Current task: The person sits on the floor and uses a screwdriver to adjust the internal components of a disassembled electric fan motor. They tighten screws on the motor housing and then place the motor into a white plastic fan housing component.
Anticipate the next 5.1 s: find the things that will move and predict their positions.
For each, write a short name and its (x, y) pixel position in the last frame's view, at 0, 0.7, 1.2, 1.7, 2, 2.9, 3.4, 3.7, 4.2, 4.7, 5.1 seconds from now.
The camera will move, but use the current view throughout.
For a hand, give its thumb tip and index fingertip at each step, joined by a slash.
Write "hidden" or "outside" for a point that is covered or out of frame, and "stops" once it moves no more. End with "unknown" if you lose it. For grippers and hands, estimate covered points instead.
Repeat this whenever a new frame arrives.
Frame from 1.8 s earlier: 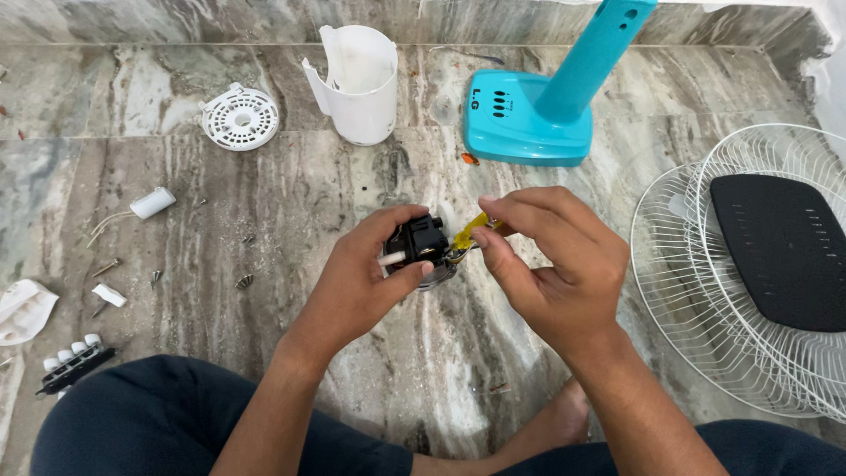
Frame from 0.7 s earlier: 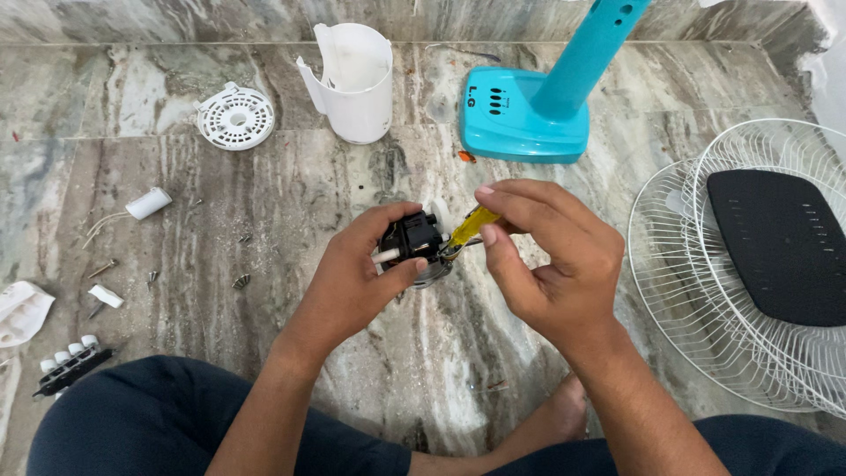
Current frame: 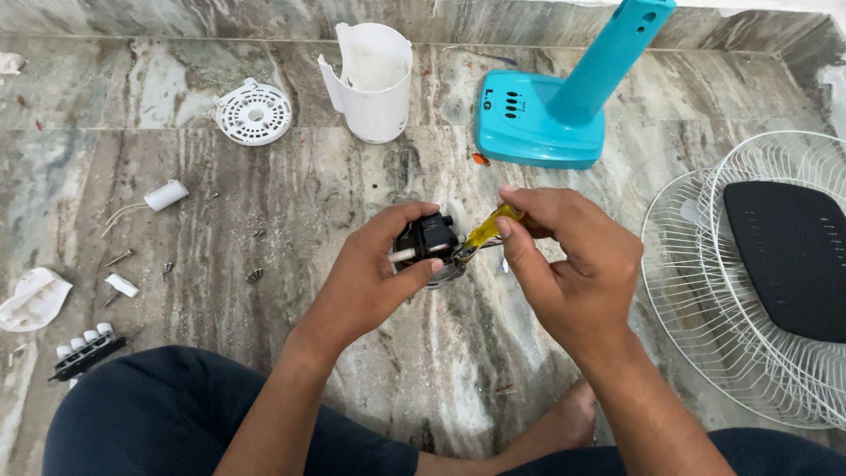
yellow-handled screwdriver: (486, 230) (481, 240) (477, 243) (495, 258) (489, 257) (489, 258) (489, 260) (490, 261) (485, 268) (525, 239) (515, 241)
right hand: (504, 223)/(511, 192) (493, 233)/(487, 205) (494, 238)/(473, 219) (457, 267)/(462, 251) (457, 263)/(463, 249) (455, 267)/(457, 256) (456, 258)/(452, 252) (456, 260)/(453, 253) (456, 265)/(453, 255) (498, 233)/(492, 229) (519, 202)/(538, 207)

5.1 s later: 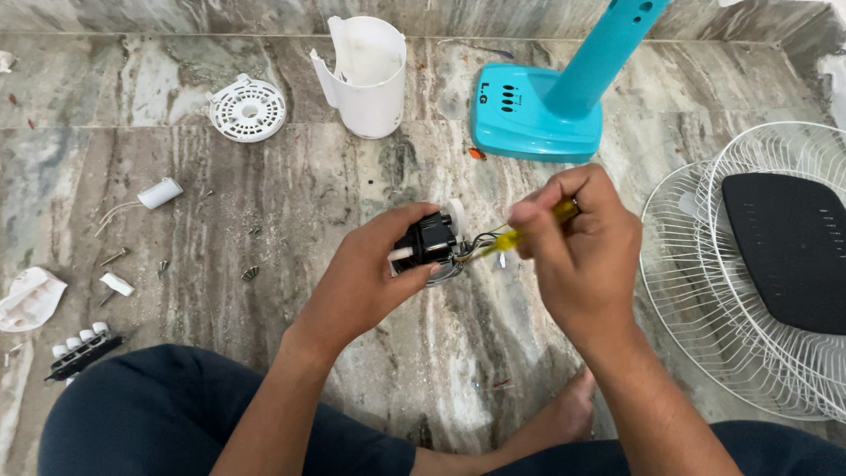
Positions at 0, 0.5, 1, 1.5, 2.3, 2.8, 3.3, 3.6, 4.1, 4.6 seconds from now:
yellow-handled screwdriver: (513, 238) (492, 237) (490, 236) (489, 238) (497, 234) (487, 230) (484, 233) (486, 231) stops
right hand: (517, 198)/(536, 203) (486, 218)/(518, 212) (481, 220)/(513, 214) (479, 220)/(511, 213) (479, 234)/(493, 219) (481, 243)/(485, 205) (489, 236)/(483, 203) (478, 239)/(475, 202) (477, 237)/(469, 191) (488, 236)/(479, 182)

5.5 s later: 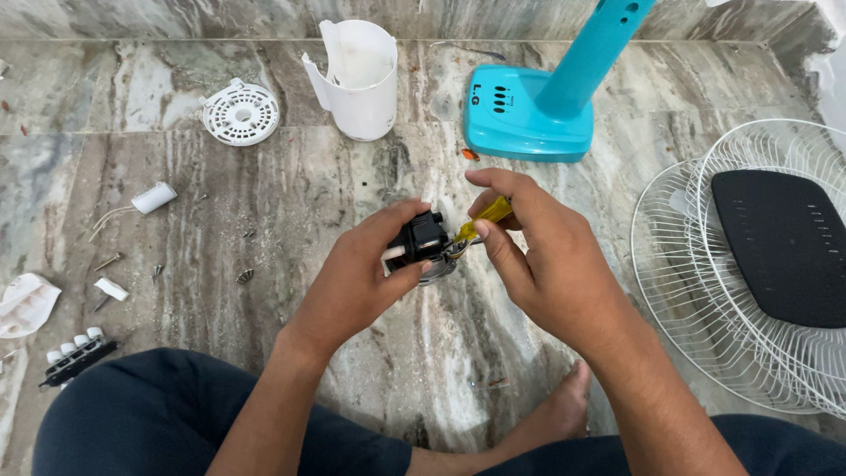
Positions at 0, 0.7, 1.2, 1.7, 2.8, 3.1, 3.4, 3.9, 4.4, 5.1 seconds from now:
yellow-handled screwdriver: (481, 221) (477, 226) (476, 227) (477, 227) (474, 228) (474, 227) (475, 228) (514, 222) (511, 271) (508, 327)
left hand: (428, 268)/(427, 207) (431, 268)/(429, 205) (428, 268)/(428, 207) (433, 269)/(431, 209) (430, 267)/(428, 205) (428, 267)/(426, 206) (427, 266)/(425, 205) (423, 265)/(423, 205) (427, 267)/(426, 207) (421, 283)/(428, 216)
right hand: (477, 230)/(474, 175) (467, 236)/(467, 184) (481, 235)/(471, 194) (478, 234)/(470, 192) (468, 243)/(463, 198) (464, 240)/(464, 196) (475, 240)/(470, 198) (522, 215)/(514, 189) (447, 266)/(446, 252) (467, 246)/(462, 246)

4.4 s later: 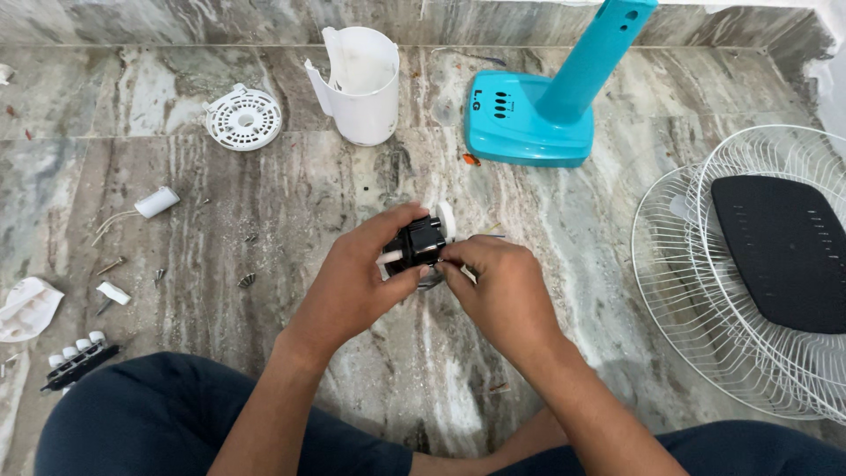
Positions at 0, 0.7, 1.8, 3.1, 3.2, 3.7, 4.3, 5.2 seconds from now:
yellow-handled screwdriver: (508, 274) (506, 330) (467, 335) (487, 289) (488, 289) (481, 295) (478, 303) (494, 278)
left hand: (425, 270)/(424, 211) (419, 287)/(425, 220) (418, 279)/(419, 217) (432, 281)/(403, 194) (433, 282)/(404, 195) (433, 278)/(404, 194) (427, 276)/(406, 208) (427, 281)/(417, 211)
right hand: (445, 270)/(444, 255) (465, 249)/(460, 249) (461, 262)/(454, 263) (466, 266)/(461, 262) (466, 268)/(462, 265) (460, 271)/(457, 270) (455, 277)/(451, 275) (465, 257)/(460, 246)

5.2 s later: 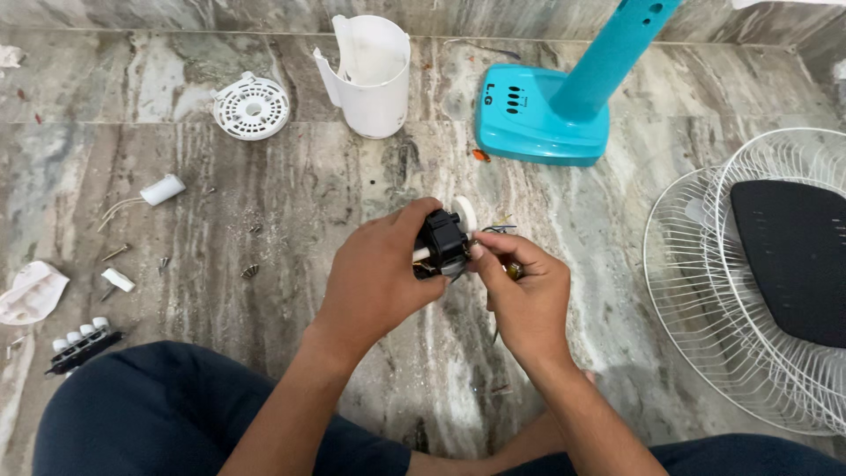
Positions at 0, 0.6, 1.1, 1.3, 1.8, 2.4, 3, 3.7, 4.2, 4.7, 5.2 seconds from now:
yellow-handled screwdriver: (509, 275) (497, 323) (495, 282) (494, 282) (539, 264) (508, 235) (499, 234) (494, 228) (488, 230) (483, 228) (489, 233)
right hand: (480, 253)/(475, 241) (476, 259)/(471, 250) (463, 264)/(462, 250) (461, 264)/(462, 249) (550, 235)/(545, 199) (524, 213)/(512, 190) (509, 215)/(499, 198) (490, 227)/(492, 189) (485, 234)/(483, 196) (486, 237)/(499, 203) (494, 234)/(516, 210)

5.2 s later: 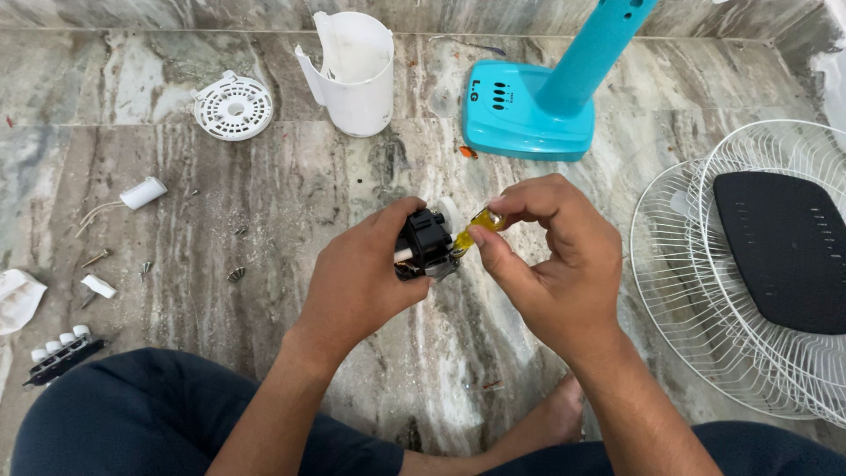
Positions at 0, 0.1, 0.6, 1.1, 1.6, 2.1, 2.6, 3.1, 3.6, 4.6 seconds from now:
right hand: (477, 234)/(498, 209) (476, 229)/(501, 208) (474, 234)/(496, 214) (469, 232)/(493, 210) (474, 228)/(481, 198) (471, 232)/(482, 203) (475, 227)/(482, 197) (490, 221)/(478, 192) (489, 221)/(491, 206) (482, 227)/(477, 192)

